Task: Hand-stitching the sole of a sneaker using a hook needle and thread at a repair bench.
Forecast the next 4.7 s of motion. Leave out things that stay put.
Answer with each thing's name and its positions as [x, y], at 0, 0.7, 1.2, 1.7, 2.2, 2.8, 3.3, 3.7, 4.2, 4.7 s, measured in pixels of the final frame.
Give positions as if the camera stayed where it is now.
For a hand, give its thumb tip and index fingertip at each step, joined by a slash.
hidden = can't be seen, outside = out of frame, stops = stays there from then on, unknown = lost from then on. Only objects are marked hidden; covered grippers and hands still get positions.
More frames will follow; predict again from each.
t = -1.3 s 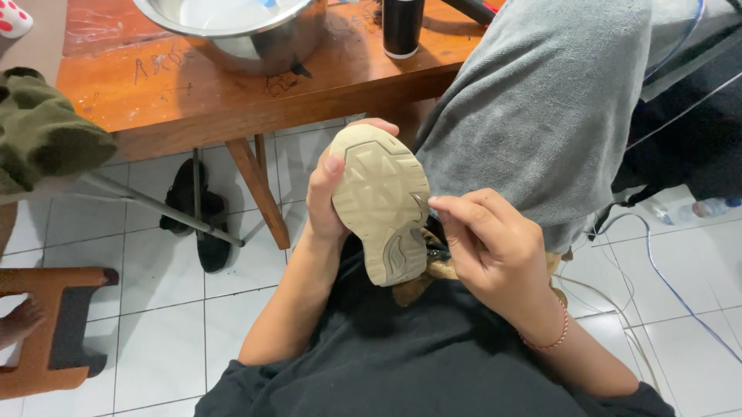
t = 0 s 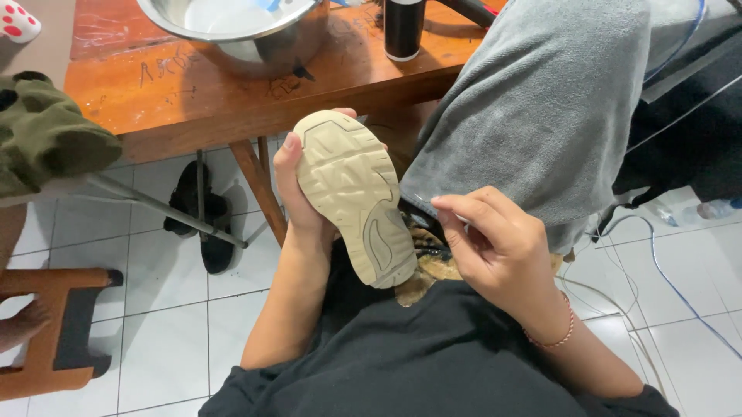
beige-soled sneaker: [356, 197] [367, 200] [370, 200] [373, 200] [374, 202] [374, 202] [375, 204] [375, 202] [371, 202] [377, 203]
hook needle tool: [431, 204] [417, 218] [421, 217] [419, 217] [421, 214] [422, 214] [412, 222] [404, 229] [424, 217] [431, 211]
right hand: [446, 209]/[433, 204] [434, 218]/[418, 216] [438, 217]/[422, 214] [435, 218]/[420, 218] [437, 217]/[422, 217] [437, 216]/[424, 216] [426, 224]/[413, 224] [426, 232]/[409, 231] [441, 226]/[429, 215] [453, 221]/[440, 209]

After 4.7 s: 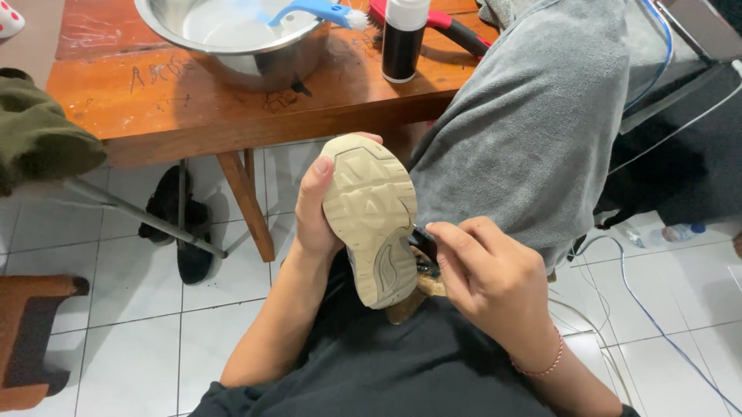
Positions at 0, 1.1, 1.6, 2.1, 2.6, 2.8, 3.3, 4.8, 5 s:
beige-soled sneaker: [372, 219] [381, 225] [374, 221] [374, 220] [361, 222] [361, 231] [366, 231] stops
hook needle tool: [425, 229] [430, 228] [420, 248] [404, 244] [415, 251] [410, 262] stops
left hand: [327, 156]/[378, 143] [342, 166]/[393, 151] [329, 156]/[381, 142] [330, 155]/[380, 145] [302, 145]/[363, 137] [300, 147]/[365, 142] [308, 146]/[369, 145] stops
right hand: [446, 239]/[434, 228] [451, 238]/[438, 226] [440, 251]/[427, 244] [426, 253]/[412, 242] [431, 262]/[421, 254] [428, 269]/[416, 262] [428, 263]/[412, 258] [425, 264]/[411, 257] [424, 268]/[411, 259]

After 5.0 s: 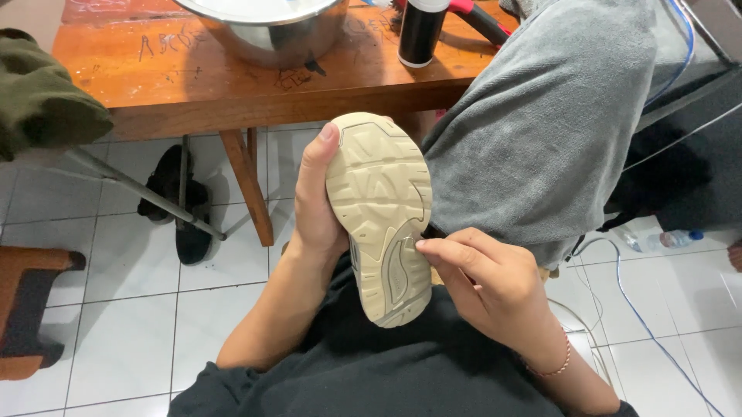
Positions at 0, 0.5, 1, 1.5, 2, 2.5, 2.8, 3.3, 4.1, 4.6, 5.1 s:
hook needle tool: [416, 246] [422, 243] [416, 244] [418, 241] [420, 242] [417, 243] [422, 240] [418, 242] [433, 237] [428, 232] [441, 222]
right hand: [433, 255]/[421, 245] [441, 252]/[429, 243] [437, 249]/[423, 244] [440, 247]/[425, 239] [445, 244]/[428, 240] [429, 253]/[423, 244] [437, 248]/[428, 242] [441, 245]/[428, 241] [454, 244]/[438, 233] [448, 246]/[434, 230] [460, 237]/[449, 224]

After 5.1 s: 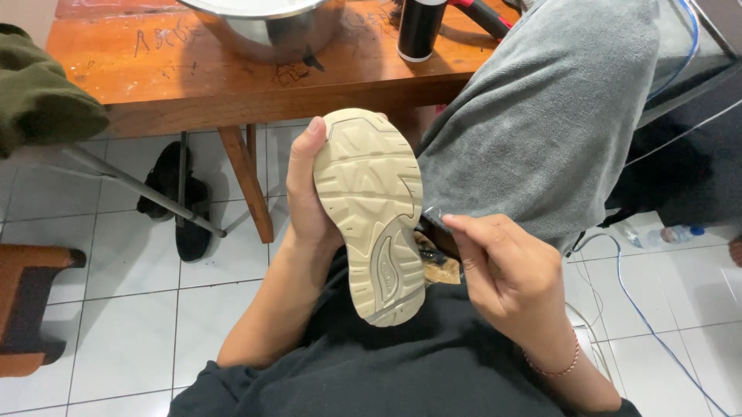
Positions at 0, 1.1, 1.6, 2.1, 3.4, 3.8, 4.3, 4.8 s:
beige-soled sneaker: [372, 213] [383, 212] stops
hook needle tool: [441, 219] [422, 241] [419, 247] [420, 239] [420, 243] [425, 240] [418, 248] [424, 240]
left hand: [315, 119]/[382, 123] [327, 119]/[387, 131] [332, 120]/[392, 131] [330, 121]/[390, 131] [334, 121]/[392, 131] [333, 120]/[392, 129] [336, 122]/[394, 133] [337, 124]/[395, 134]
right hand: [460, 234]/[449, 221] [447, 247]/[430, 238] [440, 251]/[424, 243] [443, 246]/[426, 239] [441, 249]/[426, 241] [446, 244]/[432, 238] [446, 253]/[421, 248] [450, 244]/[430, 240]

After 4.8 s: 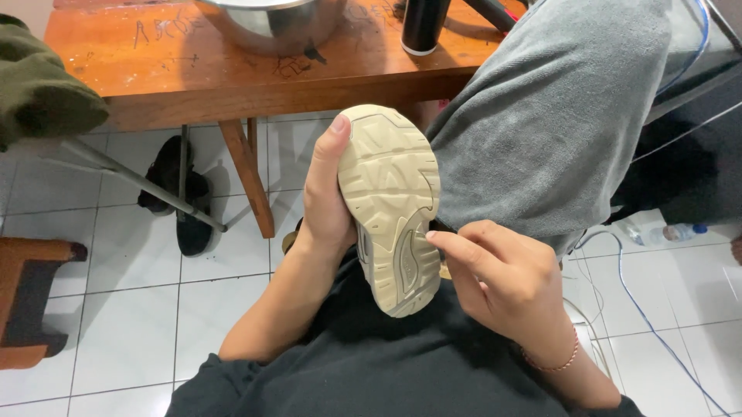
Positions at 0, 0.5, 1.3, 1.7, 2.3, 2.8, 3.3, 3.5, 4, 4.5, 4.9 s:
hook needle tool: [427, 236] [433, 238] [432, 238] [425, 242] [429, 249] [422, 269] [431, 257] [430, 256] [431, 251] [428, 257] [432, 259]
left hand: [340, 117]/[398, 128] [344, 121]/[397, 130] [344, 117]/[399, 130] [350, 116]/[402, 129] [348, 118]/[400, 132] [348, 118]/[401, 133] [351, 118]/[402, 132] [355, 120]/[404, 133] [346, 115]/[396, 130] [345, 116]/[396, 130] [338, 115]/[394, 128]
right hand: [453, 240]/[433, 236] [458, 240]/[437, 240] [458, 239]/[437, 237] [455, 244]/[431, 242] [449, 255]/[434, 250] [446, 270]/[427, 266] [452, 260]/[428, 256] [451, 264]/[430, 256] [448, 258]/[437, 253] [446, 265]/[427, 258] [447, 263]/[441, 259]

